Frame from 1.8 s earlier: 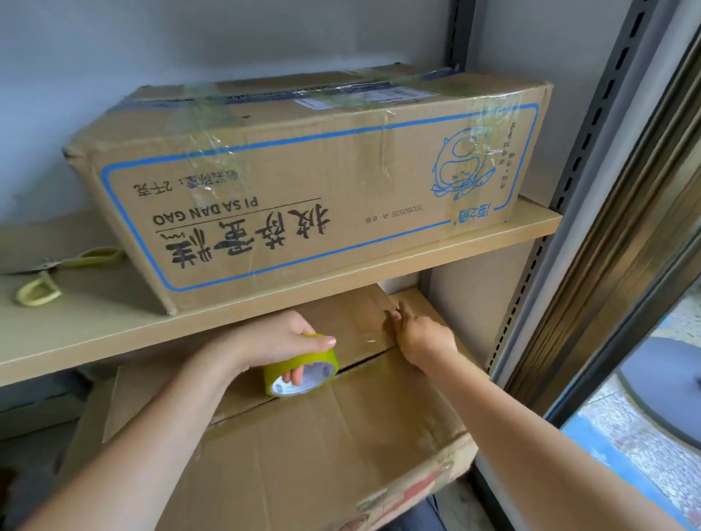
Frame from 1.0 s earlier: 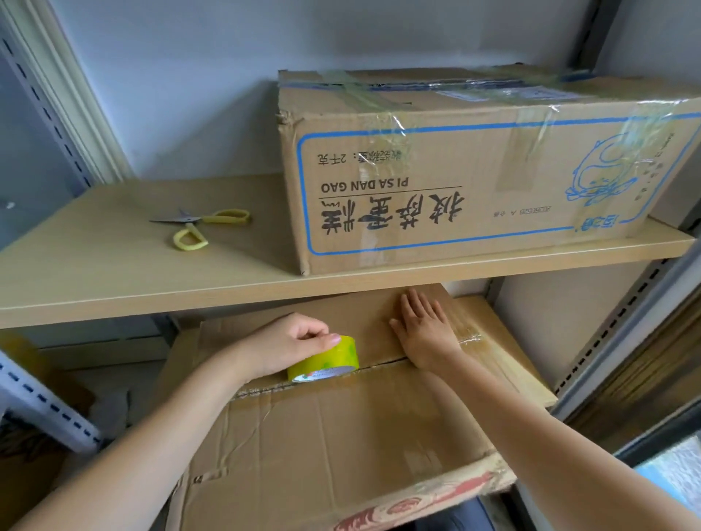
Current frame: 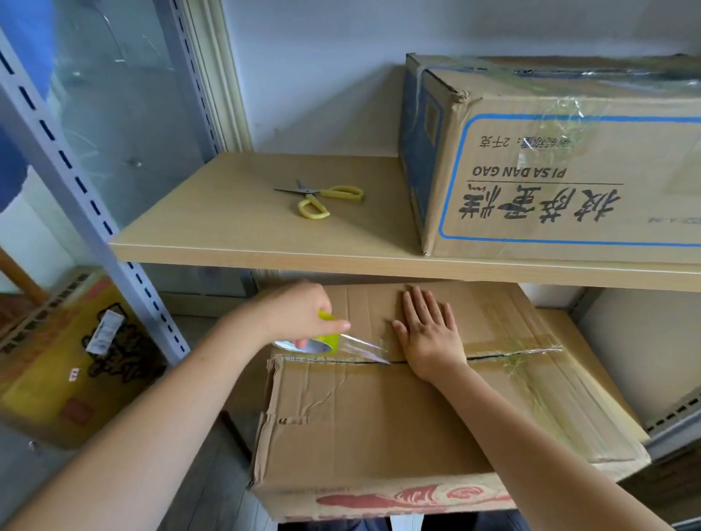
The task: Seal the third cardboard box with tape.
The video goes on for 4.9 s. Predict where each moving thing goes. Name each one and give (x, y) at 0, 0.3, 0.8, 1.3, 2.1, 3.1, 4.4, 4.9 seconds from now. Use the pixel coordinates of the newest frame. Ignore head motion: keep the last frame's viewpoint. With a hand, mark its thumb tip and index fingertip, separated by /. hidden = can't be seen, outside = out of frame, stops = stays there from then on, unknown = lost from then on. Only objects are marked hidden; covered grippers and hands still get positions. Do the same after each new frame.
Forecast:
yellow-green tape roll: (312, 337) (256, 343) (199, 347) (229, 384) (302, 389) (334, 378) (323, 398) (273, 366)
yellow-handled scissors: (319, 197) (319, 197) (319, 197) (319, 197) (319, 197) (334, 403) (353, 398) (270, 287)
left hand: (350, 322)/(312, 334) (310, 317)/(265, 323) (265, 318)/(220, 331) (265, 360)/(242, 374) (270, 297)/(279, 317) (353, 366)/(356, 357) (350, 367)/(351, 370) (283, 333)/(292, 333)
right hand: (397, 317)/(408, 289) (375, 303)/(383, 284) (322, 312)/(331, 285) (341, 311)/(347, 285) (271, 298)/(259, 289) (329, 400)/(318, 403) (348, 389)/(353, 416) (276, 312)/(267, 289)

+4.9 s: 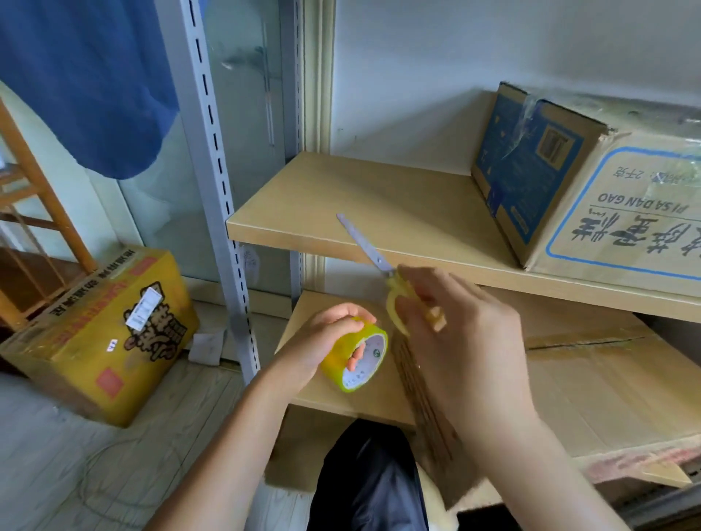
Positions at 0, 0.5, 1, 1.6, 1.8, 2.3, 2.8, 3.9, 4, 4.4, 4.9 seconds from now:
cardboard box with red print: (553, 383) (553, 383) (553, 383) (553, 383) (564, 404) (545, 395) (509, 396) (502, 408) (500, 415) (500, 414) (511, 423)
yellow-green tape roll: (356, 356) (356, 329) (339, 308) (338, 296) stops
yellow-handled scissors: (394, 279) (415, 218) stops
left hand: (365, 326)/(374, 328) (374, 304)/(374, 287) (361, 251)/(353, 266) (399, 378)/(400, 369) (465, 346)/(430, 341) (414, 318)/(402, 338) (387, 313)/(367, 340) (414, 351)/(393, 322) (413, 356)/(388, 327) (550, 502)/(541, 422) (500, 483)/(491, 398)
right hand: (401, 302)/(397, 281) (358, 285)/(377, 291) (363, 231)/(373, 239) (472, 322)/(473, 322) (576, 340)/(568, 327) (623, 334)/(647, 344) (603, 355)/(641, 366) (581, 394)/(599, 358) (606, 417)/(631, 374) (626, 442)/(640, 433) (657, 468)/(664, 434)

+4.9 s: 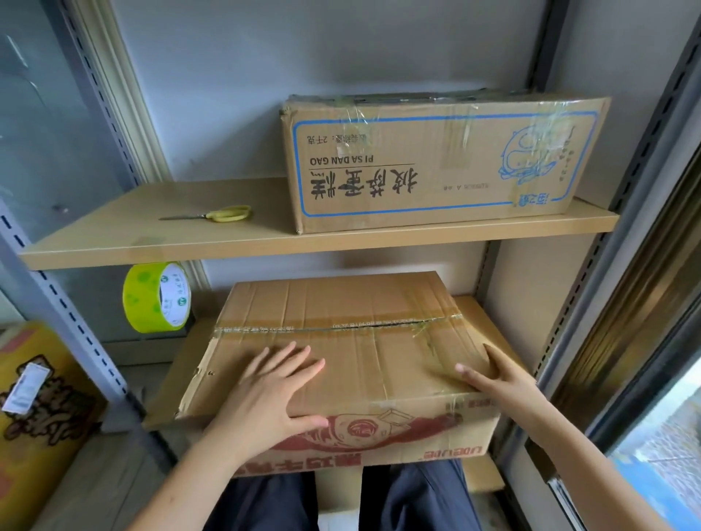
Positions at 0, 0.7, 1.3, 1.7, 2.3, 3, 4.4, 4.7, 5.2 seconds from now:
cardboard box with red print: (340, 367) (332, 344) stops
yellow-green tape roll: (157, 297) (157, 297) (134, 310) (343, 386) (438, 385) (430, 407) (401, 442) (398, 435) (396, 432)
left hand: (331, 419)/(326, 352) (120, 354)/(116, 339) (113, 251)/(134, 288) (352, 345)/(352, 381) (455, 365)/(457, 387) (453, 383)/(452, 387) (398, 392)/(408, 407) (396, 392)/(404, 409) (398, 403)/(407, 410)
right hand: (449, 365)/(467, 341) (384, 317)/(396, 294) (126, 250)/(130, 266) (341, 340)/(342, 349) (433, 342)/(426, 343) (424, 289)/(417, 293) (366, 307)/(358, 309) (358, 311)/(357, 276) (358, 337)/(352, 311)

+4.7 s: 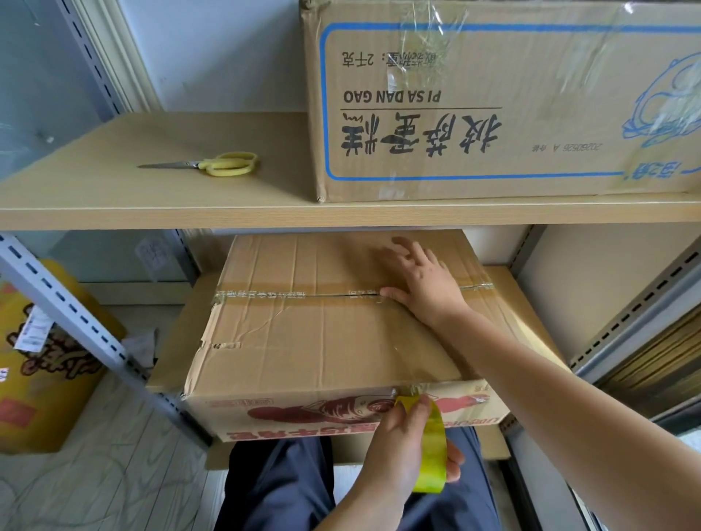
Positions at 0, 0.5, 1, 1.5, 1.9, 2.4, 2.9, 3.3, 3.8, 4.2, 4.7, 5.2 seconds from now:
cardboard box with red print: (350, 334) (350, 334) (350, 334) (350, 334) (345, 369) (346, 352) (351, 337) (349, 342) (348, 320) (340, 312) (339, 311) (338, 331)
yellow-green tape roll: (423, 443) (420, 437) (408, 458) (377, 449) (384, 484) (411, 511) (415, 468) (411, 420) (392, 416) (388, 420) (385, 413) (383, 454)
left hand: (426, 400)/(433, 416) (428, 411)/(435, 416) (412, 416)/(418, 442) (385, 430)/(386, 442) (412, 472)/(415, 489) (447, 459)/(462, 505) (441, 459)/(461, 466) (430, 395)/(436, 416) (397, 415)/(412, 442) (403, 421)/(408, 448) (400, 375)/(383, 395) (389, 435)/(379, 425)
right hand: (383, 289)/(385, 246) (382, 321)/(375, 287) (397, 403)/(385, 328) (380, 371)/(379, 319) (383, 330)/(370, 300) (400, 257)/(414, 248) (384, 330)/(390, 262) (382, 371)/(375, 269) (374, 290)/(373, 224) (372, 267)/(371, 212) (371, 277)/(372, 224) (364, 290)/(365, 230)

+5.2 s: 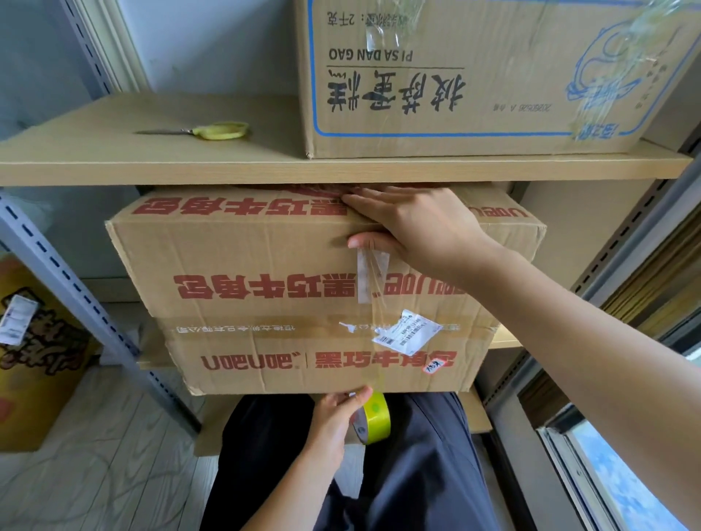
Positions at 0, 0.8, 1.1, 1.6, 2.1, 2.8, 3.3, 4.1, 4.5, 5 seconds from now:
cardboard box with red print: (326, 290) (333, 313) (332, 316) (319, 294) (313, 279) (315, 294) (314, 276) (314, 237) stops
yellow-green tape roll: (371, 416) (360, 465) (361, 481) (373, 368) (353, 401) (347, 400) (361, 408) (358, 311) (354, 326) (357, 333)
left hand: (376, 392)/(367, 387) (368, 431)/(361, 413) (365, 431)/(363, 436) (344, 334)/(358, 335) (357, 374)/(362, 403) (358, 389)/(352, 384) (357, 358)/(350, 363) (361, 289)/(362, 290) (359, 303)/(364, 327) (229, 285)/(157, 278)
right hand: (350, 234)/(349, 186) (346, 213)/(361, 192) (353, 275)/(352, 228) (345, 271)/(350, 245) (337, 248)/(339, 233) (358, 349)/(346, 293) (356, 236)/(335, 192) (357, 272)/(348, 210) (360, 253)/(352, 202) (361, 252)/(355, 204)

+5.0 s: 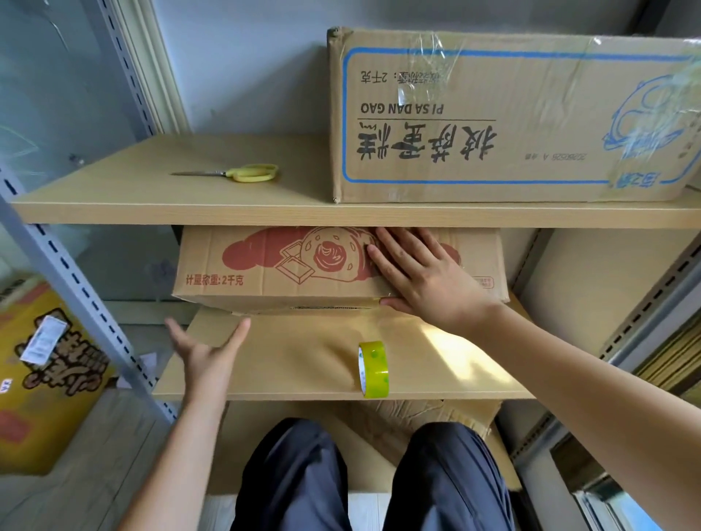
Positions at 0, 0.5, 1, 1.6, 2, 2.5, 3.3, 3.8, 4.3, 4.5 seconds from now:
cardboard box with red print: (340, 272) (340, 286) (336, 288) (344, 313) (342, 338) (347, 354) (342, 322) (340, 312) (340, 308) (336, 305)
yellow-green tape roll: (373, 369) (373, 369) (373, 369) (373, 369) (373, 369) (373, 369) (366, 376) (368, 429) (373, 430) (378, 438)
left hand: (248, 321)/(180, 311) (216, 338)/(196, 327) (207, 338)/(184, 323) (192, 372)/(172, 361) (168, 402)/(149, 389) (222, 339)/(135, 338) (396, 381)/(385, 388) (367, 408)/(374, 424) (379, 400)/(365, 403) (386, 416)/(371, 411)
right hand: (384, 293)/(378, 244) (391, 315)/(380, 276) (479, 290)/(510, 277) (509, 346)/(535, 301) (536, 374)/(565, 325) (399, 357)/(430, 276) (372, 276)/(396, 233) (381, 273)/(404, 231) (379, 284)/(402, 239) (385, 300)/(404, 253)

